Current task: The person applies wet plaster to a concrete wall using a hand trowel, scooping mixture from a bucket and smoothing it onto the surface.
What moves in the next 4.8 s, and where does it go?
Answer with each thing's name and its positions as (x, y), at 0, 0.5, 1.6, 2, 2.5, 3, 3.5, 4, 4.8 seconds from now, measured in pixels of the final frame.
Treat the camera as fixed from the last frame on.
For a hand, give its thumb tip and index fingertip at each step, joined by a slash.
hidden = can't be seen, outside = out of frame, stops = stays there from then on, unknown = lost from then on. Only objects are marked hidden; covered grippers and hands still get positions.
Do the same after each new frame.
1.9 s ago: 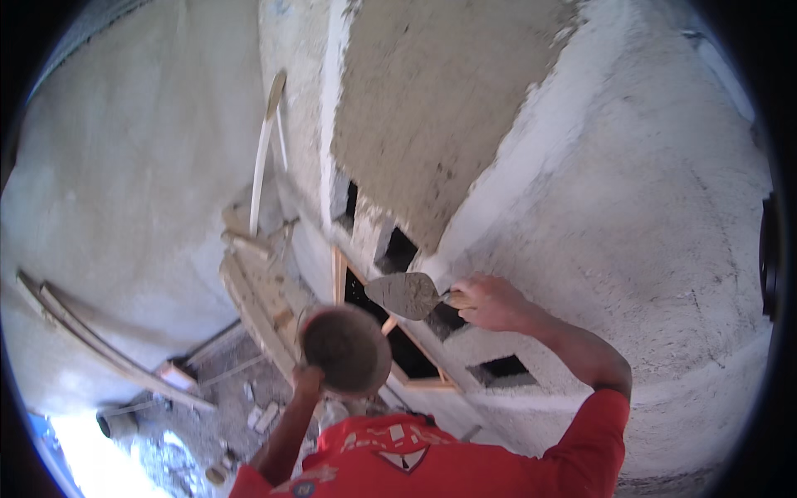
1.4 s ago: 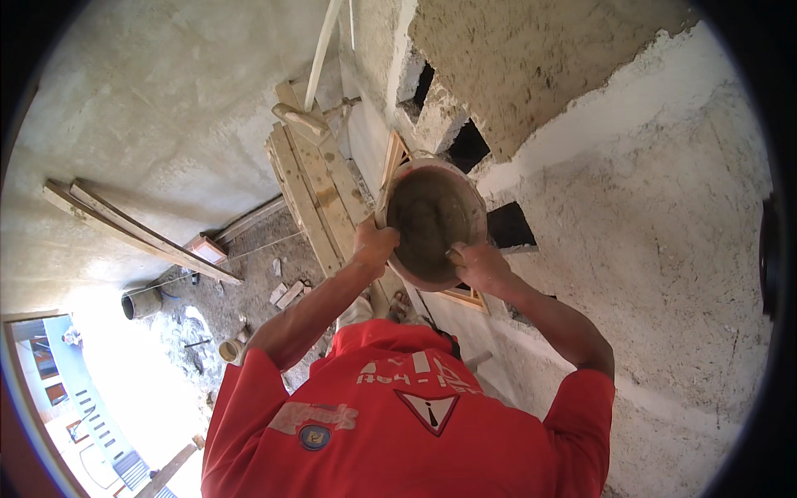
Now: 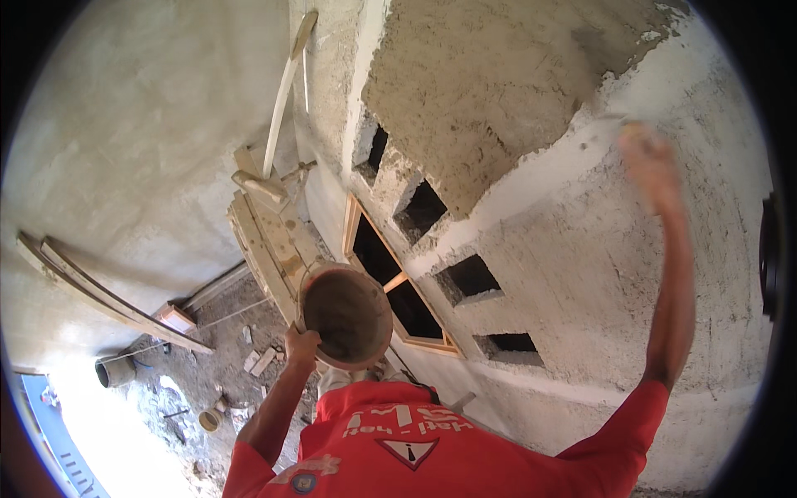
round plaster bucket: (346, 316) (370, 306) (367, 303) (353, 308) (361, 311) (391, 288) (384, 288) (350, 293) (366, 308)
trowel with wooden handle: (589, 102) (431, 285) (427, 250) (555, 116) (512, 189) (419, 295) (400, 299) (466, 147) (601, 153)
left hand: (315, 335)/(313, 325) (340, 320)/(336, 307) (332, 318)/(327, 297) (323, 328)/(317, 312) (330, 327)/(324, 312) (358, 306)/(353, 280) (348, 306)/(344, 283) (320, 316)/(313, 294) (336, 324)/(329, 305)
right hand: (610, 136)/(617, 134) (478, 299)/(471, 276) (486, 283)/(486, 250) (610, 147)/(605, 132) (554, 221)/(559, 194) (436, 313)/(433, 299) (432, 323)/(429, 301) (559, 212)/(554, 164) (622, 186)/(621, 161)

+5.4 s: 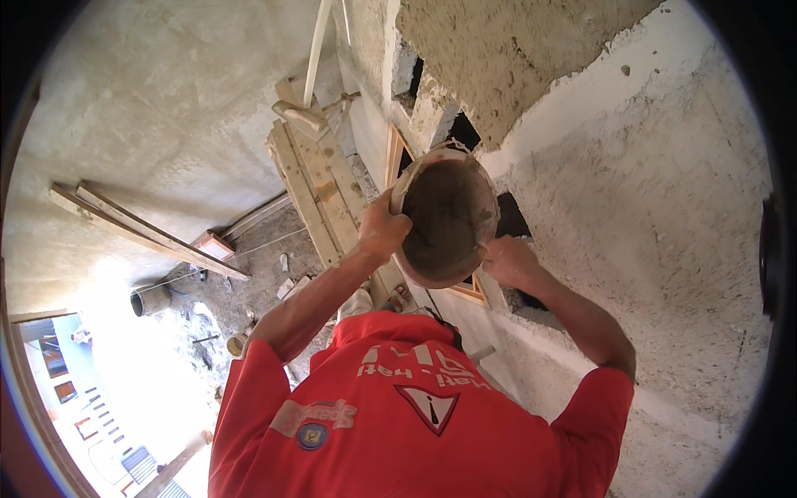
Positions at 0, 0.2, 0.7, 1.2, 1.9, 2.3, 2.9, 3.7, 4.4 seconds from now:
round plaster bucket: (445, 217) (444, 222) (420, 196) (372, 172) (350, 189) (376, 185) (419, 152) (399, 166) (394, 188)
trowel with wooden handle: (471, 237) (445, 248) (431, 215) (414, 13) hidden (474, 85) (441, 179) (468, 62) hidden
left hand: (403, 224)/(402, 196) (406, 224)/(404, 198) (375, 208)/(378, 182) (329, 186)/(329, 163) (315, 201)/(315, 180) (336, 189)/(337, 170) (378, 152)/(382, 130) (357, 172)/(361, 152) (354, 198)/(352, 181)
right hand: (486, 261)/(482, 244) (462, 270)/(459, 249) (463, 248)/(464, 223) (496, 68)/(507, 30) unknown

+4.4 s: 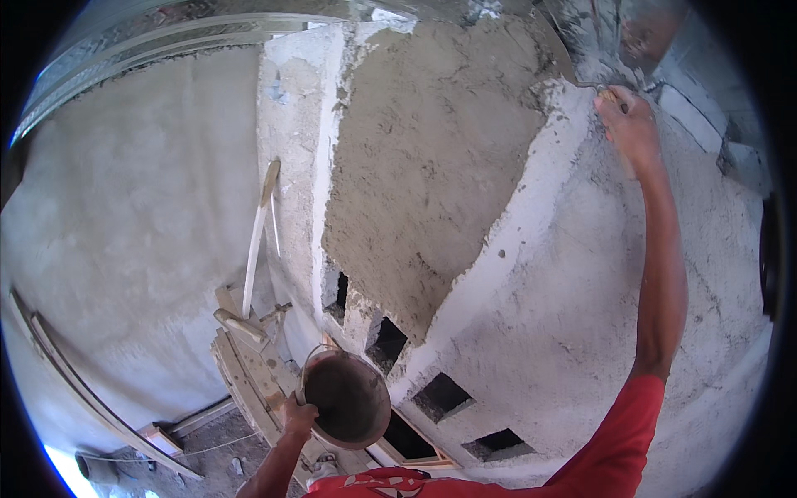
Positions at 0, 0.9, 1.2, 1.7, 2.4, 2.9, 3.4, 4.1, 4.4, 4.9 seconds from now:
round plaster bucket: (345, 397) (367, 399) (355, 405) (352, 389) (354, 384) (350, 368) (328, 362) (303, 379) (311, 386) (323, 398)
trowel with wooden handle: (568, 68) (459, 298) (487, 263) (401, 373) (359, 407) (359, 378) (361, 327) (497, 88) (510, 147) (503, 159)
left hand: (314, 411)/(308, 396) (334, 409)/(330, 389) (327, 413)/(322, 394) (323, 394)/(318, 374) (323, 385)/(320, 365) (316, 376)/(316, 356) (293, 373)/(293, 354) (273, 393)/(270, 376) (281, 401)/(276, 383) (295, 410)/(291, 392)
right hand: (594, 101)/(602, 90) (506, 314)/(503, 293) (532, 285)/(531, 263) (429, 379)/(427, 372) (386, 419)/(387, 406) (384, 401)/(390, 386) (394, 351)/(401, 330) (504, 104)/(519, 96) (522, 164)/(529, 149) (536, 164)/(541, 148)

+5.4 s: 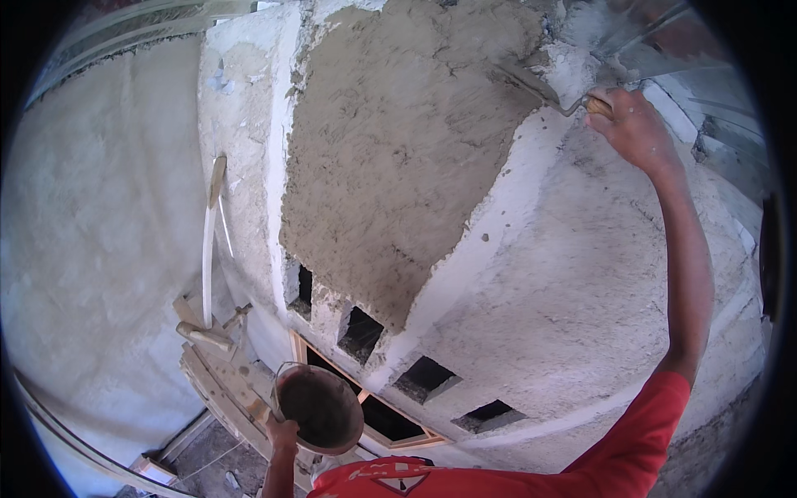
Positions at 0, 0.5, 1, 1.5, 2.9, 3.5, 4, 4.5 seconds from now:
round plaster bucket: (319, 407) (321, 411) (322, 420) (335, 416) (367, 375) (350, 388) (356, 397) (362, 402)
trowel with wooden handle: (547, 96) (525, 79) (512, 21) (414, 334) (386, 362) (495, 142) (590, 115) (546, 164)
left hand: (294, 425)/(282, 409) (297, 428)/(287, 411) (299, 438)/(286, 423) (309, 430)/(301, 416) (329, 389)/(325, 372) (324, 408)/(313, 389) (328, 418)/(317, 402) (333, 417)/(322, 400)
right hand: (594, 117)/(598, 98) (598, 112)/(590, 75) (541, 48)/(547, 33) (466, 326)/(456, 307) (422, 381)/(419, 361) (585, 205)/(559, 165) (619, 144)/(619, 129) (594, 174)/(593, 155)

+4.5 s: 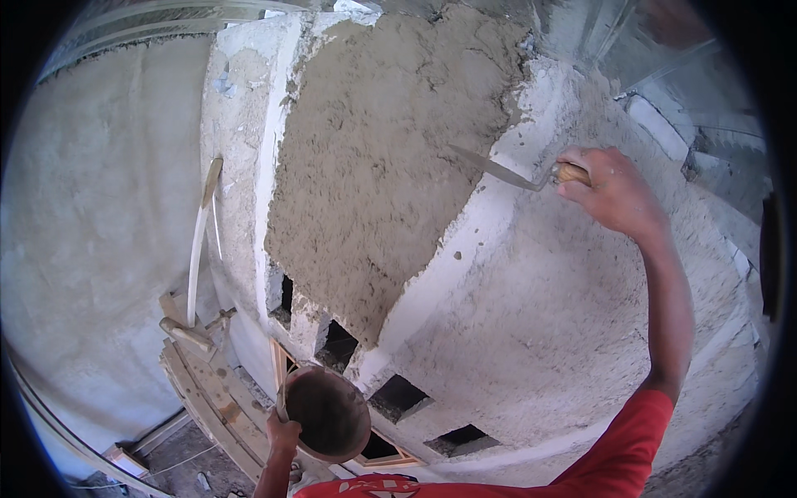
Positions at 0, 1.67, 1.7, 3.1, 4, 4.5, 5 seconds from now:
round plaster bucket: (326, 413) (312, 412) (311, 413) (300, 391) (326, 398) (333, 392) (322, 385)
trowel with wooden handle: (517, 178) (547, 131) (550, 130) (325, 368) (351, 398) (353, 399) (343, 388)
left hand: (296, 425)/(287, 407) (282, 420)/(276, 400) (281, 420)/(275, 401) (270, 398)/(267, 367) (294, 409)/(291, 387) (302, 401)/(302, 382) (292, 401)/(289, 380)
right hand: (567, 188)/(568, 169) (591, 171)/(585, 144) (594, 169)/(589, 143) (345, 383)/(342, 375) (370, 416)/(369, 412) (371, 418)/(370, 412) (362, 400)/(361, 398)

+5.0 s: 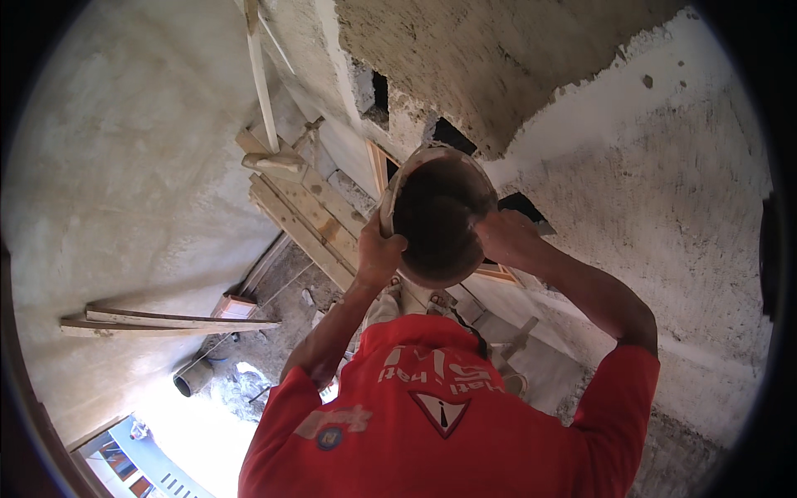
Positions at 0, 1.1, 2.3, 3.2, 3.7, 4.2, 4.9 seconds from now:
round plaster bucket: (438, 215) (407, 197) (405, 213) (379, 168) (356, 136) (360, 132) (326, 120)
trowel with wooden handle: (463, 218) (432, 193) (419, 240) (406, 176) (421, 120) (395, 155) outside
left hand: (400, 241)/(395, 211) (373, 217)/(362, 192) (369, 235)/(356, 204) (343, 191)/(335, 166) (325, 148)/(321, 120) (320, 145)/(316, 118) (288, 147)/(286, 120)
right hand: (486, 237)/(484, 232) (455, 211)/(458, 205) (459, 239)/(450, 231) (433, 185)/(435, 178) (450, 132)/(452, 120) (423, 173)/(430, 160) (380, 11)/outside

